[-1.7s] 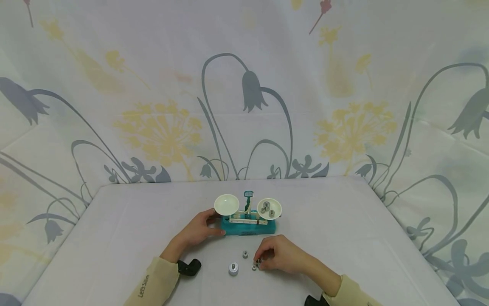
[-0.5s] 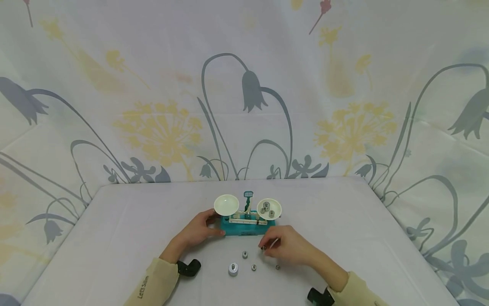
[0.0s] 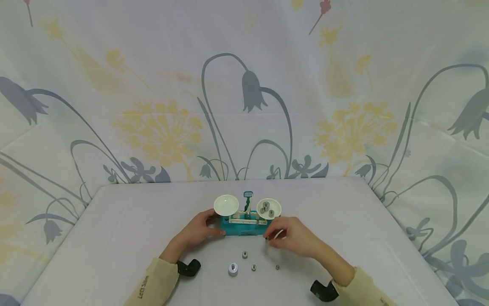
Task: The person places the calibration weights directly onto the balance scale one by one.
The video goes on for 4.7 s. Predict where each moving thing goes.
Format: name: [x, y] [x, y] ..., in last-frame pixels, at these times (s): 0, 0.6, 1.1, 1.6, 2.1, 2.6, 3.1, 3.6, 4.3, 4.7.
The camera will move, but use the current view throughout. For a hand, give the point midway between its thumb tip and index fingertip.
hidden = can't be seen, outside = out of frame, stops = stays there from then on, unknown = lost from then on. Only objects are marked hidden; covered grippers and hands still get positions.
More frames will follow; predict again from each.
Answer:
small silver calibration weight: [267, 240] [274, 225] [277, 214] [276, 211] [273, 210] [273, 210] [271, 210] [269, 212] stops
right hand: [268, 239] [275, 225] [279, 214] [278, 211] [276, 211] [276, 211] [276, 211] [273, 213] stops

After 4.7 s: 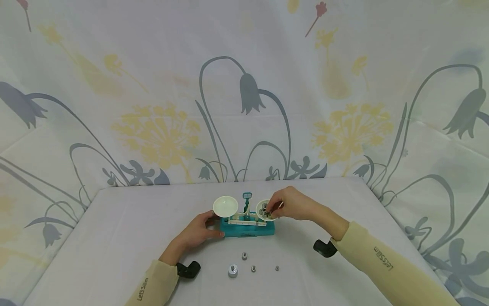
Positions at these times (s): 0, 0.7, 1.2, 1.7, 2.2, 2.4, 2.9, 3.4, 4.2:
right hand: [272, 214] [273, 212] [273, 213] [271, 219] [266, 226] [264, 228] [257, 237] [250, 244] [245, 257]

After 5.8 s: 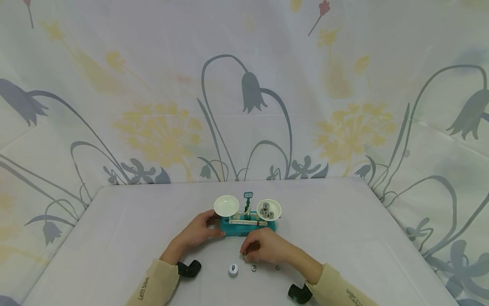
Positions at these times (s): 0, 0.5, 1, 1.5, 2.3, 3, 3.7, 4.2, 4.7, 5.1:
small silver calibration weight: [244, 255] [248, 252] [252, 244] [255, 239] [260, 235] [266, 223] [273, 212] [274, 208] stops
right hand: [246, 255] [249, 251] [254, 243] [257, 238] [260, 234] [267, 223] [274, 212] [275, 208] stops

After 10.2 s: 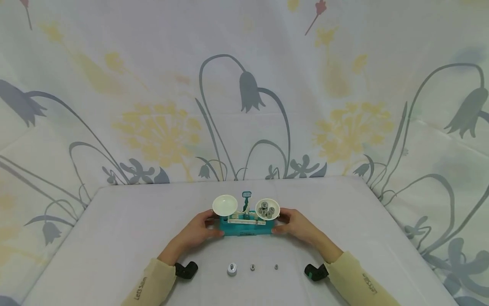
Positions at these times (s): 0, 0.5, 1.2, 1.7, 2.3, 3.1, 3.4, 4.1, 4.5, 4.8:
left hand: [226, 222] [221, 219] [219, 232] [225, 247] [235, 262] [236, 267] stops

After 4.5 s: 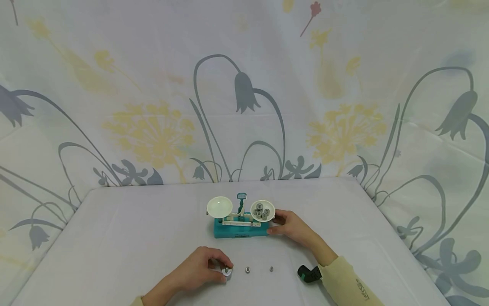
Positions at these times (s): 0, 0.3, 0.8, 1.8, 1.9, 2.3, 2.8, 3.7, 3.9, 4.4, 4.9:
large silver calibration weight: [227, 272] [227, 271] [223, 262] [215, 243] [215, 240] [211, 224] [214, 206] stops
left hand: [232, 271] [231, 271] [228, 261] [222, 242] [221, 240] [219, 224] [219, 206] [222, 205] [222, 206] [221, 204] [214, 205]

